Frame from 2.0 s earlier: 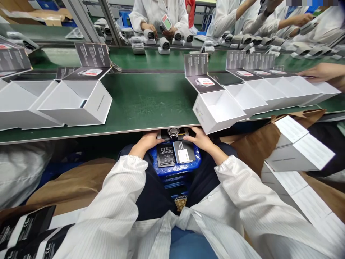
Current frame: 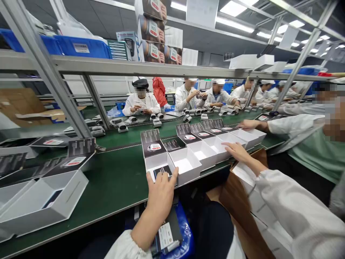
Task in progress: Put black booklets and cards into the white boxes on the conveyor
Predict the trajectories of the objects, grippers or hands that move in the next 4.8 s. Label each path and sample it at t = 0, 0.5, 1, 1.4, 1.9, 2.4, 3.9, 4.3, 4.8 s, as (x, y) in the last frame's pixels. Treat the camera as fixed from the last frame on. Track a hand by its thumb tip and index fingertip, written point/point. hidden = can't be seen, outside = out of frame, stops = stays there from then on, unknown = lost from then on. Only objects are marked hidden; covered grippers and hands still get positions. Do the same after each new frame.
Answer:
white box with open black lid: (160, 168) (45, 212) (52, 212) stops
white box with open black lid: (185, 164) (97, 199) (99, 196) stops
white box with open black lid: (203, 154) (134, 185) (136, 182) stops
white box with open black lid: (218, 147) (163, 176) (166, 173) stops
white box with open black lid: (233, 142) (187, 166) stops
black booklet and card: hidden hidden (168, 234) (164, 250) (94, 202) (107, 194) stops
black booklet and card: hidden hidden hidden hidden hidden (171, 232) (141, 179) stops
black booklet and card: hidden hidden hidden hidden hidden hidden (167, 236) (160, 161) (161, 173)
left hand: (166, 186)/(176, 171) (80, 222)/(80, 212) outside/(153, 252) outside outside/(112, 251) outside/(154, 253) outside/(154, 258) (140, 236)/(142, 224) outside/(155, 254)
right hand: (224, 148)/(220, 148) (175, 182)/(176, 176) (175, 250)/(170, 246) (166, 254)/(164, 258) (99, 212)/(95, 208) (176, 244)/(175, 247) (172, 240)/(172, 241) (168, 177)/(164, 173) (177, 246)/(175, 243)

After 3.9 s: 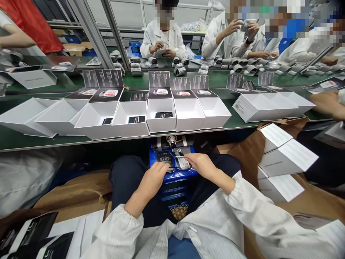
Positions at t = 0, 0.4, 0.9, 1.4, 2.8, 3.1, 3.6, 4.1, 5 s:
white box with open black lid: (97, 119) (97, 119) (97, 119) (97, 119) (97, 119) (97, 119) (95, 117) (25, 127) hidden
white box with open black lid: (130, 118) (130, 118) (130, 118) (130, 118) (130, 118) (130, 118) (130, 118) (62, 128) hidden
white box with open black lid: (161, 115) (161, 115) (161, 115) (161, 115) (161, 115) (161, 115) (161, 115) (102, 126) (46, 117)
white box with open black lid: (189, 114) (189, 114) (189, 114) (189, 114) (189, 114) (189, 114) (189, 114) (137, 125) (82, 117)
white box with open black lid: (215, 113) (215, 113) (215, 113) (215, 113) (215, 113) (215, 113) (215, 113) (158, 123) (115, 114)
white box with open black lid: (251, 107) (251, 107) (251, 107) (251, 107) (251, 107) (251, 107) (238, 110) (203, 110) (147, 110)
white box with open black lid: (62, 117) (62, 117) (62, 117) (62, 117) (62, 117) (62, 117) (62, 117) outside hidden
black booklet and card: (136, 119) (136, 119) (136, 119) (136, 119) (136, 119) (136, 119) (136, 119) (64, 128) hidden
black booklet and card: (163, 115) (163, 115) (163, 115) (163, 115) (163, 115) (163, 115) (163, 115) (111, 125) hidden
black booklet and card: (181, 158) (188, 98) (184, 113) (184, 113) (184, 113) (184, 113) (184, 113) (134, 125) (91, 117)
black booklet and card: hidden hidden (183, 157) (180, 164) (211, 111) (211, 111) (211, 111) (158, 124) (122, 115)
black booklet and card: hidden hidden hidden hidden (178, 169) (215, 120) hidden hidden (152, 111)
left hand: (163, 169)/(172, 165) (167, 148)/(169, 141) (161, 173)/(169, 165) (174, 166)/(180, 161) (171, 172)/(179, 168) (176, 164)/(179, 159) (136, 137)/(134, 126) (56, 140)/(47, 129) (155, 155)/(154, 143)
right hand: (185, 160)/(184, 161) (197, 111)/(192, 108) (186, 165)/(184, 163) (185, 164)/(181, 163) (183, 172)/(177, 167) (237, 127)/(226, 121) (229, 118)/(225, 111) unknown

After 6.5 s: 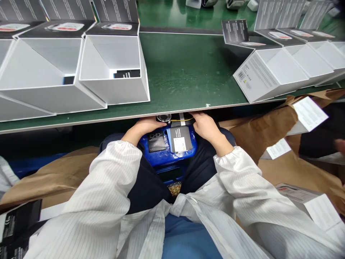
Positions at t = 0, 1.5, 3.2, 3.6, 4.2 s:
white box with open black lid: (114, 70) (114, 70) (114, 70) (114, 70) (91, 64)
white box with open black lid: (261, 75) (261, 75) (261, 75) (223, 81) (158, 89)
white box with open black lid: (291, 69) (291, 69) (291, 69) (257, 72) (210, 85)
white box with open black lid: (315, 63) (315, 63) (315, 63) (286, 64) (241, 76)
white box with open black lid: (334, 58) (334, 58) (334, 58) (319, 55) (278, 63)
black booklet and card: (127, 74) (127, 74) (127, 74) (127, 74) (110, 68)
left hand: (167, 124)/(164, 118) (160, 129)/(161, 115) unknown
right hand: (196, 122)/(188, 113) (190, 124)/(180, 110) outside (288, 66)/(278, 75) (259, 80)/(255, 68)

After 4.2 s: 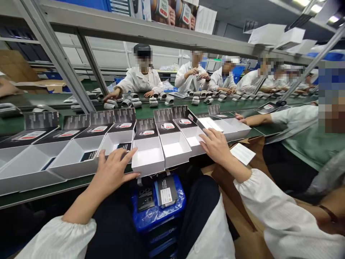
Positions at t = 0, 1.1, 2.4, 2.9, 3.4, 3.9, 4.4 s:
white box with open black lid: (8, 164) outside outside stops
white box with open black lid: (37, 166) (33, 168) (30, 180) stops
white box with open black lid: (77, 158) (80, 158) (82, 165) stops
white box with open black lid: (116, 147) (116, 149) (118, 156) stops
white box with open black lid: (148, 155) (148, 147) (148, 151) stops
white box with open black lid: (212, 130) (217, 135) stops
black booklet and card: (124, 147) (125, 148) (125, 154) stops
black booklet and card: hidden hidden (150, 162) (150, 155) (150, 149) stops
left hand: (136, 169)/(135, 149) (138, 162)/(138, 153) (110, 247)/(104, 237) outside outside outside outside
right hand: (202, 141)/(199, 136) (197, 155)/(197, 140) (154, 173)/(145, 167) unknown

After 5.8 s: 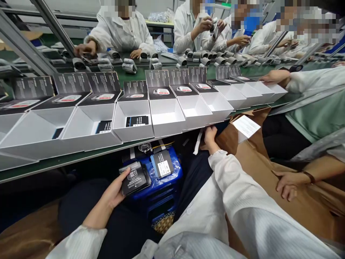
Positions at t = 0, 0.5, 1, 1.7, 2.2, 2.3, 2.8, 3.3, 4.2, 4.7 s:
stack of black booklets: (135, 179) (141, 172) (144, 169) (142, 172) stops
black booklet and card: hidden hidden hidden (164, 163) (164, 164) (158, 171) (163, 109) (163, 121) stops
black booklet and card: hidden hidden hidden hidden hidden hidden hidden (165, 162) (188, 114) (185, 117)
left hand: (133, 170)/(138, 170) (139, 163)/(140, 162) (144, 172)/(134, 161) (130, 186)/(141, 177) (127, 211)/(137, 202) (134, 206)/(139, 195) (127, 188)/(140, 168) (132, 191)/(145, 180) (132, 183)/(144, 167) (131, 193)/(139, 185)

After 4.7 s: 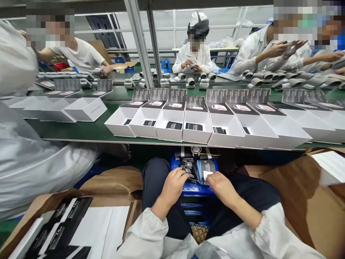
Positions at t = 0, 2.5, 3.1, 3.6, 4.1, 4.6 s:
white box with open black lid: (121, 122) (66, 130) (48, 126) hidden hidden hidden
white box with open black lid: (146, 122) (95, 127) (75, 124) hidden hidden hidden
white box with open black lid: (170, 124) (122, 129) (99, 126) hidden hidden hidden
white box with open black lid: (197, 127) (146, 128) (120, 125) (130, 119) hidden hidden
white box with open black lid: (226, 130) (173, 129) (147, 127) (151, 118) stops
white box with open black lid: (257, 132) (199, 129) (176, 127) (170, 120) stops
white box with open black lid: (288, 132) (226, 129) (202, 128) (196, 120) (199, 118) (193, 118)
white box with open black lid: (315, 127) (315, 127) (315, 127) (315, 127) (315, 127) (223, 121)
white box with open black lid: hidden hidden (293, 113) (293, 113) (293, 113) (279, 115)
white box with open black lid: hidden hidden hidden (294, 116) (294, 116) (276, 122)
white box with open black lid: hidden hidden hidden (344, 114) (321, 116) (309, 122)
black booklet and card: (174, 125) (127, 129) (105, 125) hidden hidden hidden
black booklet and card: (194, 127) (147, 127) (123, 124) (129, 118) hidden hidden
black booklet and card: (219, 130) (171, 130) (151, 128) (149, 121) stops
black booklet and card: (246, 130) (195, 128) (174, 127) (172, 119) stops
black booklet and card: (206, 171) (220, 128) (198, 127) (197, 119) (202, 118) (197, 117)
left hand: (185, 178)/(191, 175) (107, 128)/(102, 125) (75, 120)/(79, 121) unknown
right hand: (212, 179)/(209, 181) (235, 125)/(232, 131) (210, 129)/(207, 131) (206, 132)/(205, 123) (301, 113)/(302, 112) (292, 126)/(282, 128)

